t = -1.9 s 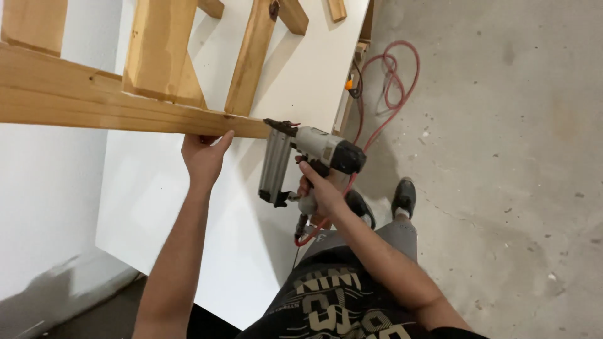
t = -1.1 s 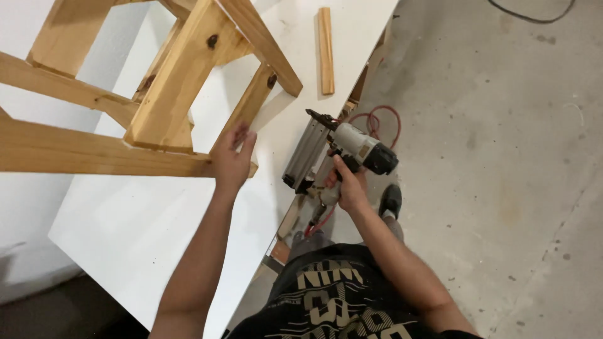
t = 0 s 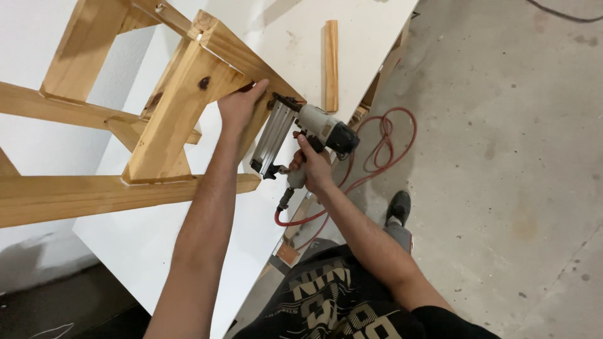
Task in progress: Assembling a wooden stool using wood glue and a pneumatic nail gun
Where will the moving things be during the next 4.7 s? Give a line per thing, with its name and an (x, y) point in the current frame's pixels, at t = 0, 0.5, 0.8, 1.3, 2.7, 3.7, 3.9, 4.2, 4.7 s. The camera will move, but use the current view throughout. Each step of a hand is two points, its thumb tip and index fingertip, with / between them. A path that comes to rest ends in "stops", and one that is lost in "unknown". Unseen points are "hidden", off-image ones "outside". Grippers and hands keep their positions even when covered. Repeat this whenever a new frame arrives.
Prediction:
wooden stool frame: (170, 118) (169, 120) (170, 119) (173, 127) (133, 116) (133, 116) (131, 113) (135, 105) (136, 58)
grey pneumatic nail gun: (309, 130) (320, 137) (314, 134) (313, 131) (432, 44) (389, 142) (400, 169) (410, 190) (301, 173)
left hand: (277, 81)/(248, 77) (279, 80)/(250, 76) (278, 82)/(249, 77) (277, 87)/(249, 78) (265, 146)/(265, 147) (104, 158)/(94, 152) (84, 125)/(60, 109) (86, 113)/(74, 108) (123, 107)/(109, 120)
right hand: (298, 136)/(292, 140) (313, 142)/(305, 144) (307, 141)/(300, 143) (308, 137)/(300, 143) (421, 62)/(417, 59) (396, 169)/(393, 148) (420, 204)/(401, 189) (419, 223)/(402, 206) (305, 190)/(323, 201)

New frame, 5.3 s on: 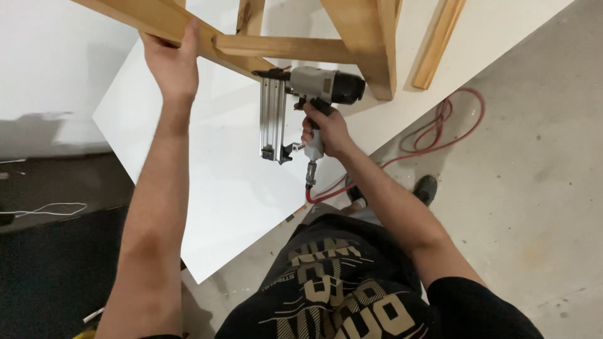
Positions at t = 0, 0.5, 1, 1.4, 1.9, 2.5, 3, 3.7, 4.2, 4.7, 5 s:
wooden stool frame: (283, 38) (301, 53) (299, 46) (287, 45) (307, 50) (295, 55) (296, 61) (289, 59) (299, 58) (296, 57) (293, 56)
grey pneumatic nail gun: (306, 94) (300, 79) (300, 75) (295, 77) (299, 77) (298, 80) (297, 83) (296, 82) (311, 89) (306, 86) (305, 85)
left hand: (192, 22)/(169, 16) (188, 17)/(162, 12) (187, 15)/(163, 11) (188, 17)/(164, 16) (189, 16)/(162, 12) (184, 21)/(154, 11) (187, 22)/(174, 20) (181, 24)/(165, 23) (179, 26)/(155, 19) stops
right hand: (306, 106)/(299, 111) (296, 81)/(301, 95) (296, 76)/(299, 91) (295, 75)/(297, 91) (294, 74)/(291, 88) (294, 74)/(295, 87) (295, 75)/(290, 89) (292, 75)/(289, 92) (307, 90)/(305, 102) (303, 85)/(300, 98) (301, 83)/(296, 96)

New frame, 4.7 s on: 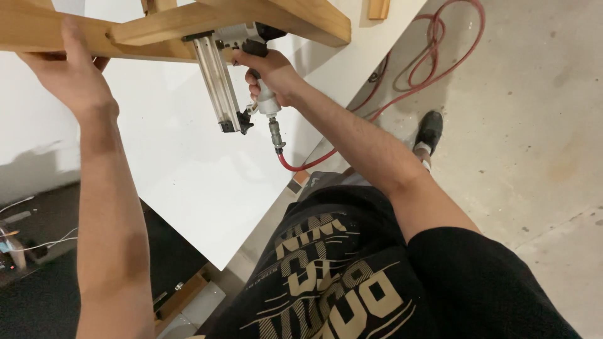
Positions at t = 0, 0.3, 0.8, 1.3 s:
wooden stool frame: (179, 24) (180, 24) (179, 12) (169, 11)
grey pneumatic nail gun: (239, 52) (238, 51) (245, 63) (327, 131)
left hand: (67, 21)/(42, 22) (68, 21)/(38, 21) (68, 15)/(40, 15) (52, 14)/outside
right hand: (233, 52)/(239, 68) (231, 49)/(234, 66) (240, 84)/(257, 95) (315, 149)/(327, 162)

